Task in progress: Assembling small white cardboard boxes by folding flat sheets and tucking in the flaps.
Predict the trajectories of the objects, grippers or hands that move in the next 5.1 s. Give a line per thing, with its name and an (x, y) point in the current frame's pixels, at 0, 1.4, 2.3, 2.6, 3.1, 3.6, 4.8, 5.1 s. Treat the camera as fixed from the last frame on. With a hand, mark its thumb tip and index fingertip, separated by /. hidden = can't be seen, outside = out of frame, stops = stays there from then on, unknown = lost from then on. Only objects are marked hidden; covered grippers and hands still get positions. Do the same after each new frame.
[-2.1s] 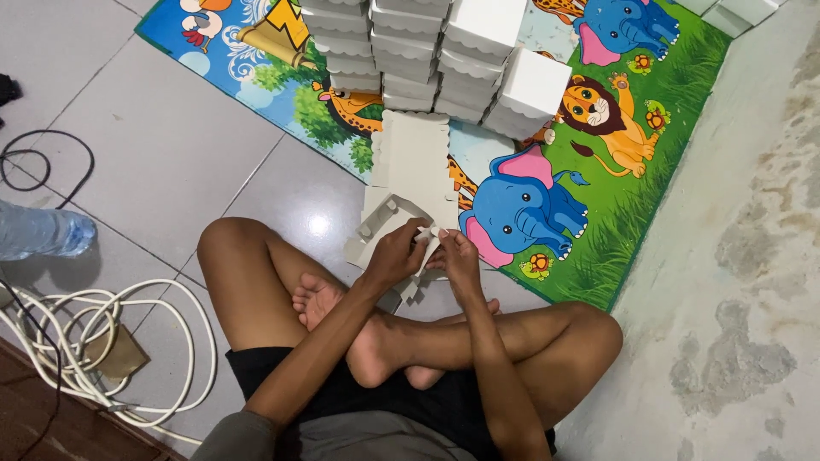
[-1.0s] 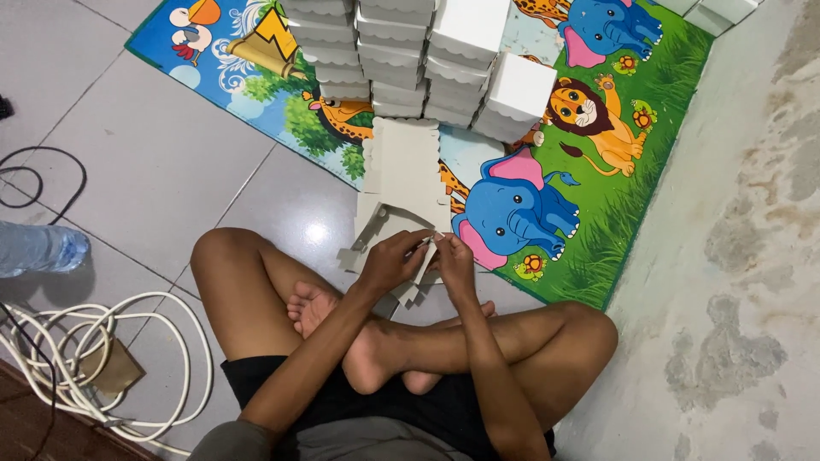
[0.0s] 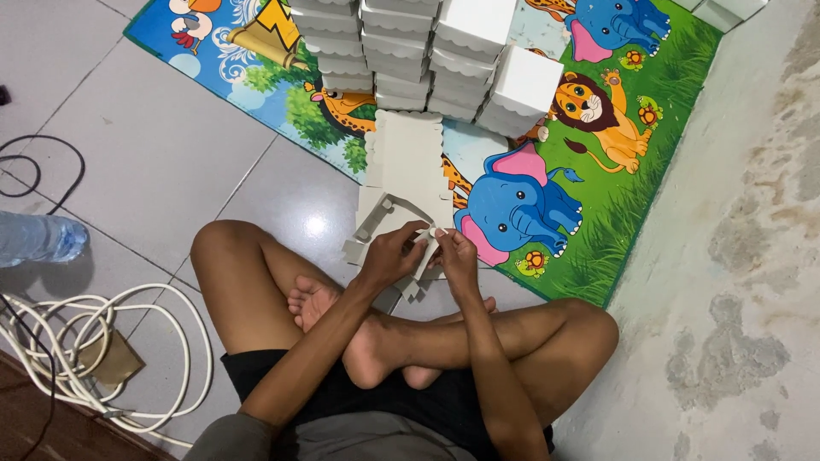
white cardboard box with scalloped lid: (400, 238) (406, 243) (424, 230) (433, 235) (424, 227) (425, 234) (414, 217) (411, 220)
left hand: (424, 242)/(428, 226) (432, 251)/(438, 227) (417, 262)/(430, 268) (403, 245)/(408, 264) (405, 224)/(403, 209) (391, 216)/(406, 209) (430, 254)/(429, 237) (414, 238)/(419, 231)
right hand: (440, 231)/(433, 237) (442, 231)/(440, 230) (499, 227)/(470, 218) (495, 229)/(481, 205) (461, 228)/(466, 208) (453, 237)/(449, 219) (432, 232)/(429, 224) (421, 241)/(427, 222)

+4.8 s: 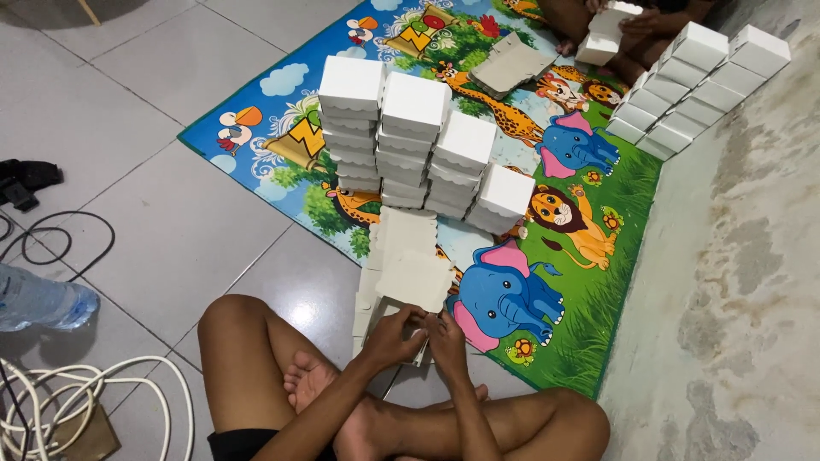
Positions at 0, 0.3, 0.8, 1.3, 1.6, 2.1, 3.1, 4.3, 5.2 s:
white cardboard box with scalloped lid: (413, 297) (409, 299) (402, 301) (404, 302) (401, 303) (401, 305) (399, 304) (400, 312) (421, 339)
left hand: (426, 331)/(426, 315) (412, 317)/(416, 310) (411, 316)/(412, 311) (419, 315)/(421, 313) (420, 314)/(418, 312) (412, 316)/(417, 319) (419, 318)/(419, 321) (421, 325)/(426, 327) (383, 315)/(393, 323)
right hand: (429, 312)/(425, 305) (419, 318)/(424, 303) (424, 316)/(423, 323) (428, 315)/(425, 324) (424, 317)/(424, 330) (422, 318)/(422, 330) (422, 317)/(422, 330) (419, 322)/(418, 334) (443, 316)/(444, 299)

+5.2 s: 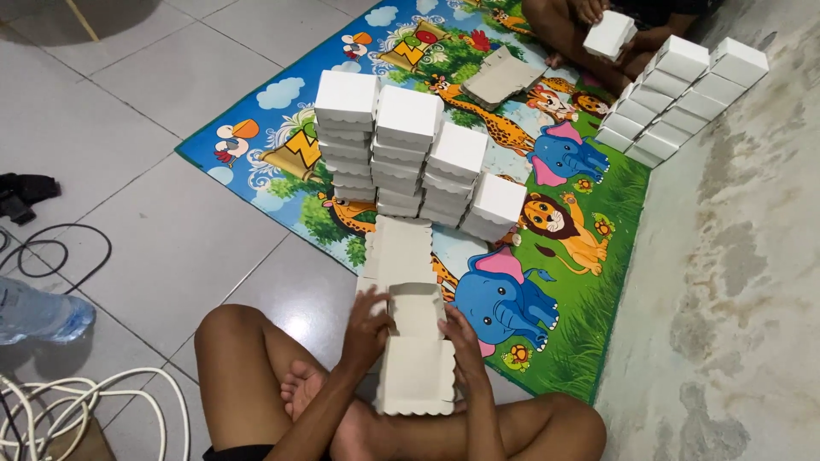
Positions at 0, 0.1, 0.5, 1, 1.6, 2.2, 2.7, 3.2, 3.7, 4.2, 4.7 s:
white cardboard box with scalloped lid: (418, 346) (415, 344) (417, 328) (400, 334) (398, 334) (396, 339) (397, 341) (397, 332) (396, 338) (409, 307) (425, 340)
left hand: (380, 322)/(390, 330) (366, 316)/(386, 300) (412, 325)/(415, 312) (406, 325)/(409, 319) (405, 324)/(412, 316) (408, 331)/(413, 308) (411, 332)/(416, 318) (416, 347)/(417, 333) (425, 374)/(416, 350) (401, 332)/(413, 330) (402, 324)/(402, 338)
right hand: (439, 322)/(440, 305) (439, 324)/(447, 308) (440, 316)/(446, 327) (428, 319)/(429, 333) (417, 325)/(417, 339) (413, 330)/(415, 336) (409, 333)/(419, 343) (432, 318)/(428, 343) (443, 317)/(447, 309) (448, 319)/(458, 301) (464, 311)/(459, 308)

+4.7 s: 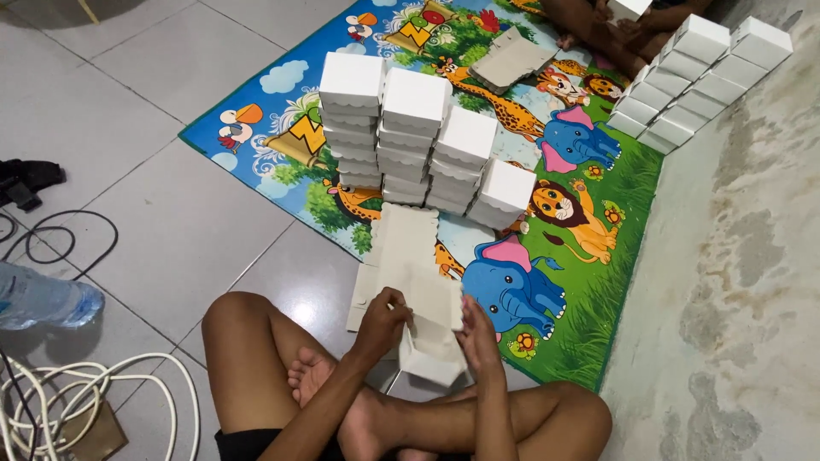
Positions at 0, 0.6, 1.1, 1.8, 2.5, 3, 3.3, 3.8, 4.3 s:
white cardboard box with scalloped lid: (432, 328) (414, 333) (413, 336) (415, 341) (415, 343) (409, 339) stops
left hand: (409, 312)/(409, 326) (409, 295)/(402, 266) (395, 296)/(397, 270) (394, 299)/(416, 295) (407, 295)/(411, 288) (396, 303)/(408, 277) (412, 309)/(409, 278) (393, 299)/(393, 277) (392, 301)/(394, 278)
right hand: (471, 299)/(466, 295) (440, 311)/(464, 288) (453, 308)/(452, 292) (454, 308)/(450, 297) (462, 309)/(450, 300) (454, 310)/(444, 299) (453, 311)/(445, 296) (448, 315)/(435, 300) (439, 312)/(437, 296)

